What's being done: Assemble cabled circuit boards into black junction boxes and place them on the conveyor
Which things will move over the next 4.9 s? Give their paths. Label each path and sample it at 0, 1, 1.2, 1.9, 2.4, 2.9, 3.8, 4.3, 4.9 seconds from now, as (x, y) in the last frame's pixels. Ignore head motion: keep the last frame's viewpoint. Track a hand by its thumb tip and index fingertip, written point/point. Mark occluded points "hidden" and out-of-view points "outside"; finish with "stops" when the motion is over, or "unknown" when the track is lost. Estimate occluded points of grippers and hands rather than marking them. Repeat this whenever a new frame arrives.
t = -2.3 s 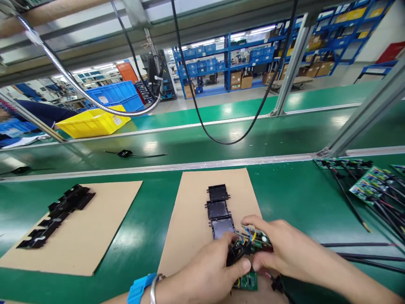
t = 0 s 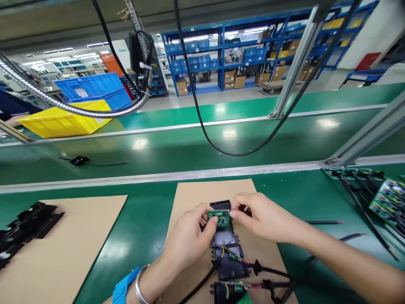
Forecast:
green circuit board with cables: (219, 220) (210, 197) (209, 204) (212, 213) (213, 214) (218, 219) (218, 216) (223, 216) (226, 221)
black junction box: (221, 207) (216, 206) (215, 213) (214, 221) (215, 223) (219, 222) (220, 220) (223, 220) (225, 222)
left hand: (216, 216)/(217, 221) (211, 215)/(217, 200) (210, 226)/(217, 208) (201, 228)/(205, 232) (200, 236)/(207, 238) (204, 227)/(212, 222) (209, 243)/(226, 234) (215, 236)/(232, 226) (205, 233)/(224, 220)
right hand: (233, 211)/(234, 218) (225, 206)/(222, 205) (224, 218)/(227, 215) (224, 225)/(227, 231) (222, 227)/(223, 233) (233, 227)/(218, 222) (254, 225)/(242, 232) (243, 227)/(240, 230) (245, 230)/(238, 222)

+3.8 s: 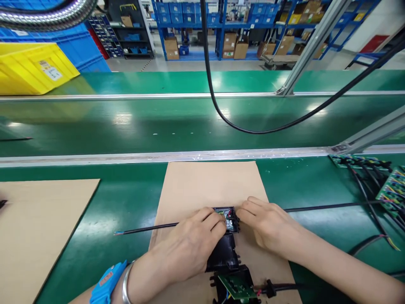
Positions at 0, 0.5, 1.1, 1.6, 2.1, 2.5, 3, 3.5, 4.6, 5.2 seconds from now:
green circuit board with cables: (227, 220) (232, 219) (235, 226) (220, 138) (156, 149) stops
green circuit board with cables: (237, 287) (237, 287) (237, 287) (237, 287) (235, 282) (227, 244) (222, 247) (213, 241) stops
black junction box: (226, 220) (230, 220) (234, 226) (220, 138) (156, 149) stops
black junction box: (223, 253) (223, 253) (223, 253) (223, 253) (223, 253) (223, 253) (220, 255) (213, 244) stops
left hand: (206, 239)/(227, 229) (214, 232)/(233, 219) (202, 230)/(226, 215) (193, 142)/(192, 140) outside/(239, 283) (227, 258)/(213, 279) (207, 281)/(211, 269) (205, 258)/(215, 227) unknown
right hand: (260, 219)/(245, 226) (245, 220)/(241, 223) (249, 225)/(240, 215) (244, 135)/(239, 135) (254, 287)/(261, 302) (247, 245)/(246, 256) (234, 255)/(226, 246) (224, 245)/(224, 243) (218, 246)/(221, 242) (219, 247)/(219, 248)

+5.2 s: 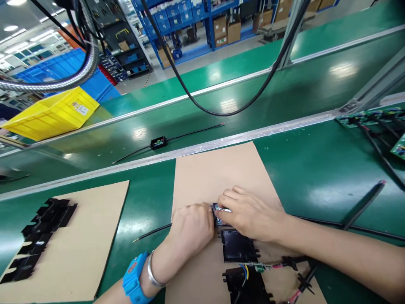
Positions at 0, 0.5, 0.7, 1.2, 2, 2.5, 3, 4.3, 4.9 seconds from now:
green circuit board with cables: (220, 215) (224, 214) (222, 215) (222, 218) (231, 210) (229, 211) (226, 208) (224, 205) (223, 209)
black junction box: (220, 215) (223, 214) (222, 214) (224, 217) (229, 209) (226, 210) (224, 210) stops
left hand: (205, 212)/(205, 219) (203, 217)/(204, 219) (209, 223)/(214, 219) (213, 218)/(219, 219) (213, 222)/(233, 218) (219, 226)/(229, 223) (219, 226)/(225, 229) (211, 220)/(231, 209) (211, 221)/(227, 207)
right hand: (223, 215)/(224, 217) (226, 218)/(224, 213) (227, 216)/(224, 208) (226, 212)/(222, 210) (255, 206)/(251, 212) (245, 207)/(250, 216) (251, 207)/(248, 217) (239, 209)/(237, 200) (246, 205)/(238, 200)

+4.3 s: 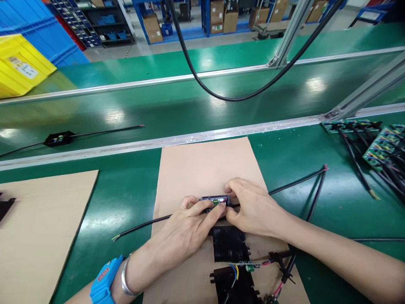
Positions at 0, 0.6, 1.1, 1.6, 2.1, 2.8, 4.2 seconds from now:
green circuit board with cables: (217, 203) (209, 210) (210, 207) (218, 211) (155, 117) stops
green circuit board with cables: (246, 266) (246, 266) (246, 266) (246, 266) (246, 266) (219, 219) (220, 231)
black junction box: (216, 207) (209, 211) (211, 209) (218, 211) (155, 117) stops
black junction box: (230, 244) (230, 244) (230, 244) (230, 244) (230, 244) (230, 244) (220, 233)
left hand: (201, 219)/(223, 207) (201, 220)/(220, 205) (204, 228)/(226, 207) (171, 213)/(175, 212) (195, 155)/(192, 146) (218, 234)/(208, 244) (221, 250)/(217, 218)
right hand: (231, 207)/(229, 198) (239, 204)/(232, 198) (239, 206)/(234, 212) (254, 194)/(249, 196) (242, 149)/(237, 144) (237, 207)/(244, 218) (230, 228)/(232, 233)

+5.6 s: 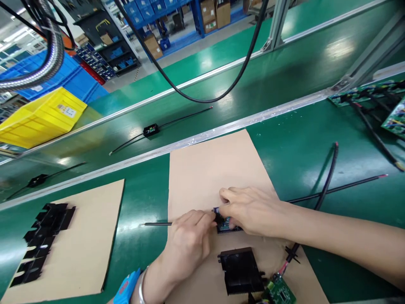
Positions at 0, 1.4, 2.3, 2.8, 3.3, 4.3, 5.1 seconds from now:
green circuit board with cables: (225, 222) (225, 227) (226, 214) (226, 215) (226, 214) (212, 216) (199, 127)
black junction box: (227, 221) (223, 228) (225, 217) (226, 217) (224, 214) (212, 217) (199, 127)
left hand: (207, 221)/(217, 221) (223, 240)/(238, 230) (226, 233)/(235, 229) (219, 235)/(238, 229) (218, 236)/(235, 224) (221, 234)/(238, 215) (179, 144)/(178, 141)
right hand: (231, 217)/(233, 220) (249, 201)/(249, 202) (258, 216)/(253, 221) (252, 211)/(248, 213) (251, 209)/(243, 211) (254, 208)/(246, 210) (232, 119)/(229, 118)

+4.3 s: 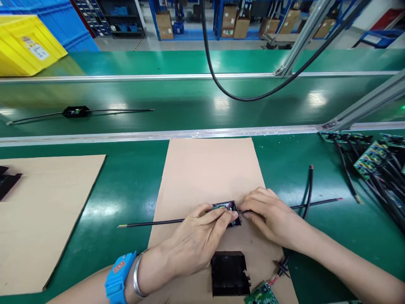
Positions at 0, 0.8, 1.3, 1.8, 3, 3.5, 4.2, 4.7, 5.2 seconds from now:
green circuit board with cables: (225, 213) (224, 120) (181, 120) stops
green circuit board with cables: (261, 296) (261, 296) (260, 295) (243, 262) (228, 251) (230, 252) (222, 245) (242, 253) (239, 239)
black junction box: (226, 215) (224, 120) (181, 120) stops
black junction box: (229, 274) (229, 274) (229, 274) (229, 274) (230, 253) (232, 253) (224, 247) (242, 255) (238, 241)
left hand: (214, 233)/(236, 217) (187, 131)/(186, 128) (221, 294)/(232, 241) (250, 289)/(243, 271) (217, 271)/(226, 236) (219, 252)/(213, 276) (206, 253)/(218, 235) (213, 267)/(227, 246) (233, 264)/(245, 256)
right hand: (250, 212)/(242, 213) (247, 123)/(243, 122) (276, 294)/(265, 293) (263, 257)/(270, 257) (239, 251)/(234, 250) (239, 249)/(240, 258) (233, 257)/(228, 255) (264, 271)/(245, 249) (264, 252)/(252, 251)

